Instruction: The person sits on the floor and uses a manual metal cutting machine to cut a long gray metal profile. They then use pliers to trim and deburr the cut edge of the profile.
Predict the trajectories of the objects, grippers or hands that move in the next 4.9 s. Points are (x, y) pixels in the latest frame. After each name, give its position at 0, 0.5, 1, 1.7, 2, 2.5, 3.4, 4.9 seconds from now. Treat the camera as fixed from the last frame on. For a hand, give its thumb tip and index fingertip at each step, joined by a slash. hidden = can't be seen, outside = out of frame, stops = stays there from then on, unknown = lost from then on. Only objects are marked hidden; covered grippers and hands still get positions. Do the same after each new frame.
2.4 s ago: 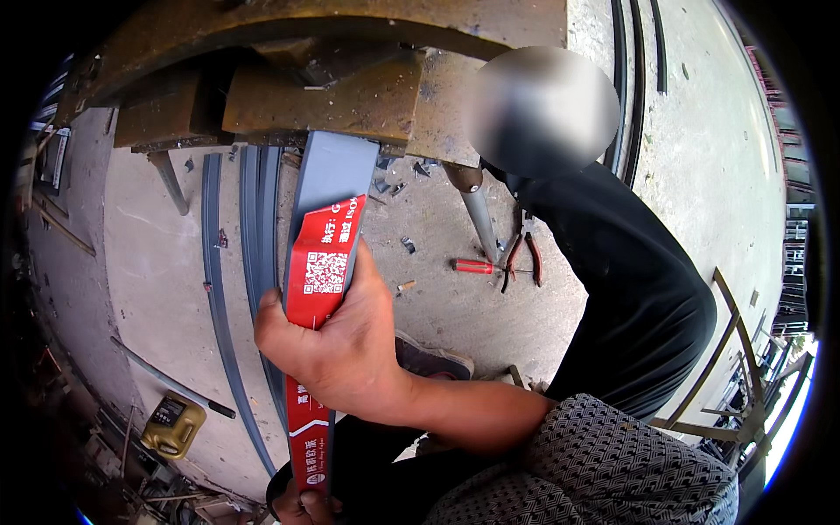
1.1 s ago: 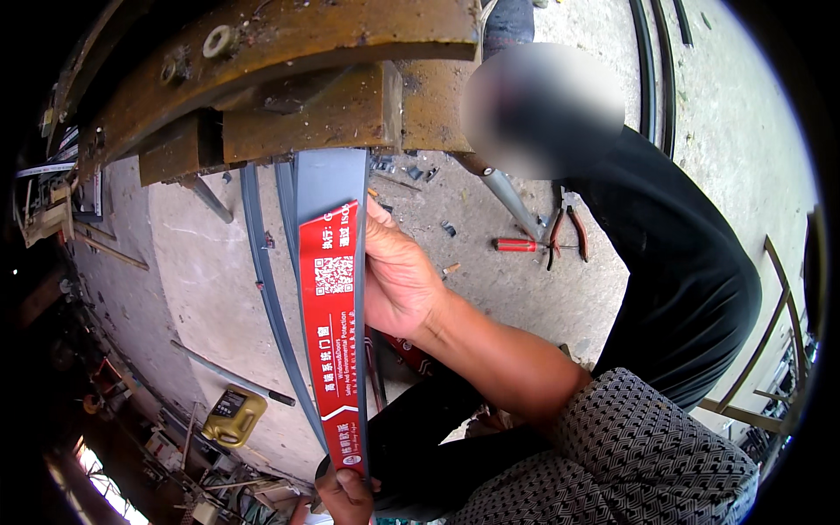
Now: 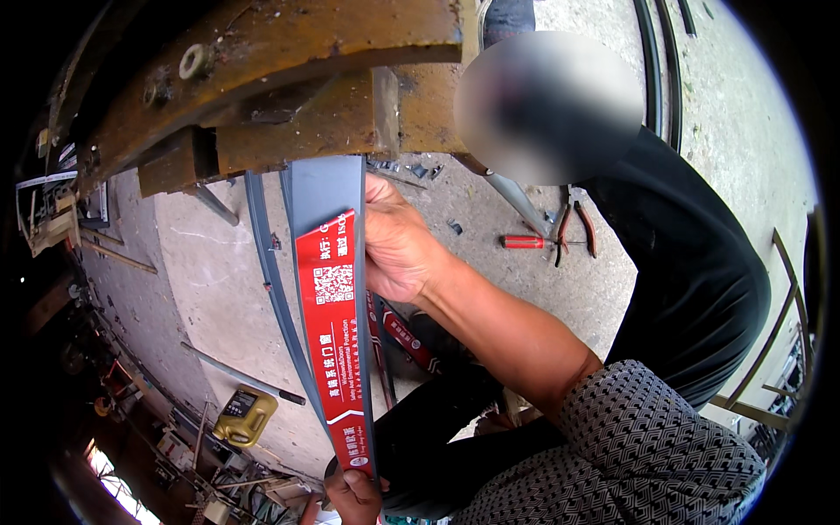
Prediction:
long gray metal profile with red label: (336, 335) (335, 334) (336, 334) (333, 337) (330, 350) (328, 365) (351, 362) (334, 363)
left hand: (350, 464)/(373, 469) (350, 467)/(375, 472) (350, 467)/(371, 472) (351, 468)/(373, 474) (343, 467)/(371, 478) (344, 470)/(375, 486) (366, 470)/(398, 485) (332, 456)/(355, 470)
right hand: (333, 203)/(310, 187) (349, 211)/(317, 205) (351, 186)/(312, 173) (376, 176)/(315, 191) (297, 259)/(302, 264) (289, 274)/(298, 305) (296, 264)/(309, 308) (293, 248)/(305, 288)

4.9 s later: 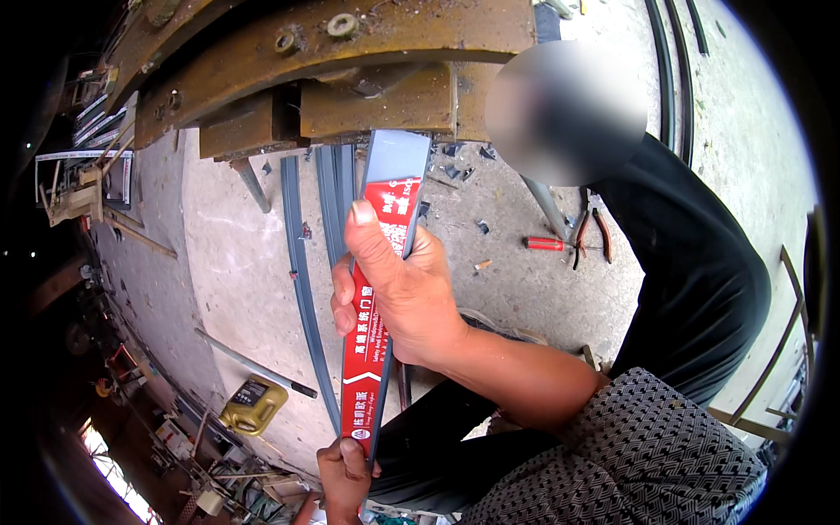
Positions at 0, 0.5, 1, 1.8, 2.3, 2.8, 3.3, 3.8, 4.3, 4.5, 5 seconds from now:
long gray metal profile with red label: (369, 335) (391, 349) (421, 395) (491, 445) (494, 437) (505, 441) (511, 444) (519, 438) (518, 432) (517, 429) (524, 431)
left hand: (350, 437)/(369, 455) (386, 432)/(404, 441) (432, 451)/(437, 456) (470, 485)/(450, 476) (474, 480)/(452, 476) stops
right hand: (359, 205)/(359, 249) (365, 209)/(367, 236) (364, 271)/(383, 258) (525, 488)/(453, 461) (546, 495)/(470, 481) (563, 499)/(481, 485) (567, 497)/(475, 484) (570, 512)/(474, 486) (573, 499)/(473, 486) stops

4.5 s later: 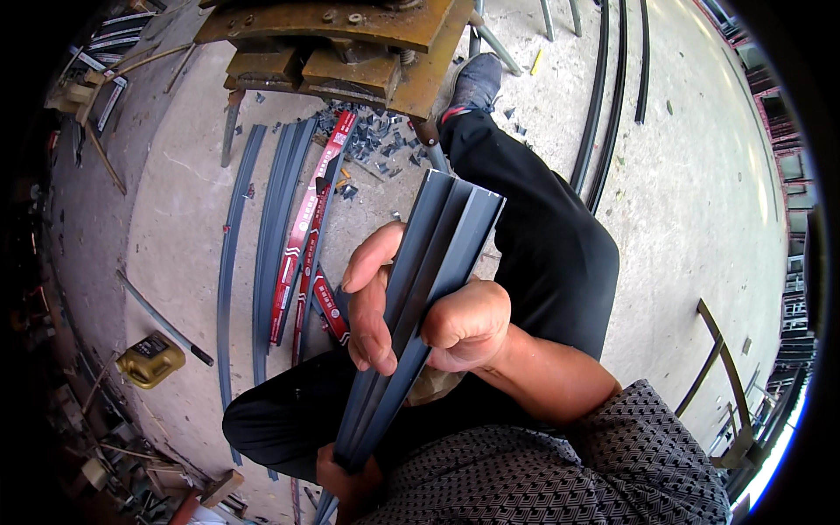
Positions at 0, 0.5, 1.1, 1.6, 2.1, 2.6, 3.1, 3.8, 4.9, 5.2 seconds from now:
long gray metal profile with red label: (399, 357) (405, 355) (401, 354) (393, 354) (386, 357) (397, 357) (412, 340) (391, 355) (317, 379) (319, 379)
left hand: (360, 447)/(332, 441) (360, 446)/(336, 443) (359, 443)/(337, 441) (357, 445)/(333, 440) (355, 448)/(331, 440) (361, 447)/(335, 442) (367, 451)/(342, 446) (337, 461)/(312, 453) (272, 437)/(255, 438) (271, 436)/(256, 438)
right hand: (445, 349)/(345, 275) (446, 342)/(350, 270) (448, 340)/(350, 274) (436, 344)/(351, 279) (428, 347)/(372, 281) (445, 348)/(377, 293) (454, 341)/(369, 287) (426, 384)/(363, 329) (360, 400)/(316, 394) (362, 400)/(317, 398)

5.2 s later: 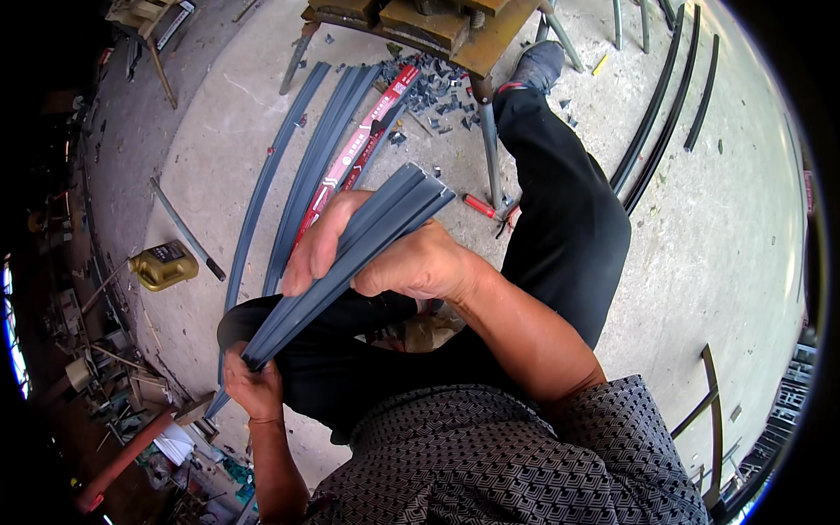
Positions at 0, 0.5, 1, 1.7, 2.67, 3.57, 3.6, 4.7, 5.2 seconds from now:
long gray metal profile with red label: (328, 289) (331, 295) (331, 293) (329, 290) (320, 278) (314, 279) (314, 279) (329, 273) (321, 279)
left hand: (263, 348)/(247, 346) (262, 349)/(248, 351) (261, 347)/(249, 350) (265, 345)/(248, 348) (262, 341)/(252, 337) (263, 345)/(252, 337) (262, 346)/(252, 337) (296, 337)/(259, 326) (291, 330)/(261, 338)
right hand: (367, 293)/(327, 270) (364, 306)/(327, 283) (361, 303)/(325, 279) (367, 300)/(324, 275) (359, 285)/(313, 247) (346, 275)/(307, 236) (345, 274)/(306, 235) (377, 198)/(375, 209) (385, 205)/(386, 197)

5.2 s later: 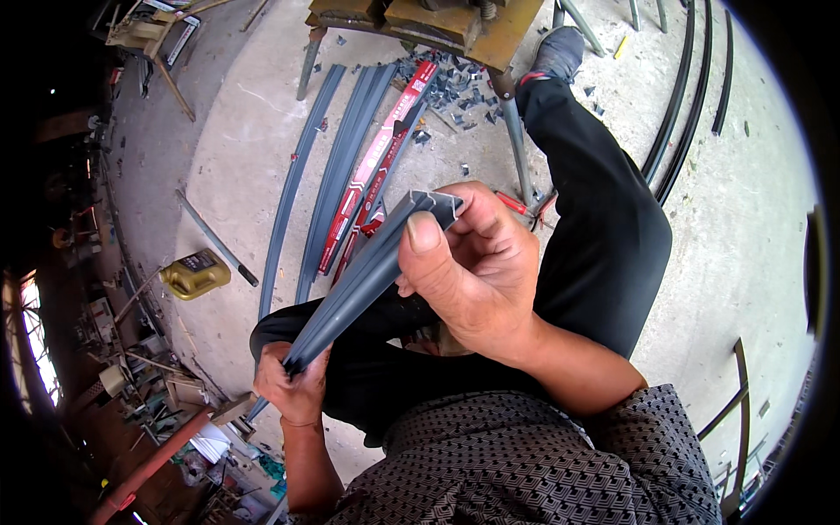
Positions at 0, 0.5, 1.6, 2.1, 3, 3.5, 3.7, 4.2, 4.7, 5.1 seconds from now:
long gray metal profile with red label: (348, 295) (343, 286) (339, 286) (337, 287) (335, 290) (331, 288) (331, 287) (332, 278) (322, 264) (336, 244)
left hand: (323, 339)/(293, 349) (323, 338)/(290, 341) (335, 342)/(285, 316) (331, 345)/(290, 318) (330, 350)/(289, 317) (324, 354)/(291, 319) (324, 354)/(291, 317) (320, 352)/(293, 317) (310, 343)/(291, 309) (318, 330)/(298, 304)
right hand: (402, 232)/(405, 219) (405, 222)/(406, 224) (384, 235)/(432, 253) (382, 242)/(438, 257) (380, 243)/(429, 254) (374, 256)/(429, 259) (375, 257)/(428, 255) (373, 259)/(412, 249) (367, 257)/(388, 239) (364, 250)/(376, 229)

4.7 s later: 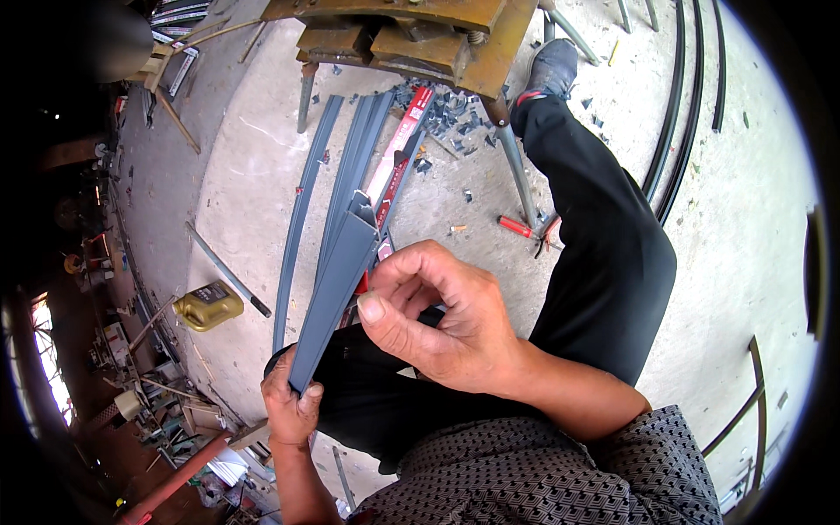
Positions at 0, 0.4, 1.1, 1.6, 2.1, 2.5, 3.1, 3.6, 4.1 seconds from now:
long gray metal profile with red label: (328, 304) (341, 284) (368, 276) (373, 272) (374, 270) (378, 271) (379, 270) (383, 271) (386, 273)
left hand: (320, 382)/(301, 347) (328, 369)/(308, 342) (353, 353)/(319, 319) (351, 347)/(321, 317) (353, 346)/(323, 317) (356, 348)/(322, 315) (361, 347)/(323, 315) stops
right hand: (363, 313)/(384, 292) (363, 302)/(374, 279) (366, 267)/(378, 272) (372, 255)/(387, 272) (373, 247)/(384, 268) (379, 250)/(386, 264) (381, 251)/(377, 245) (399, 254)/(383, 251) (399, 257)/(390, 253)

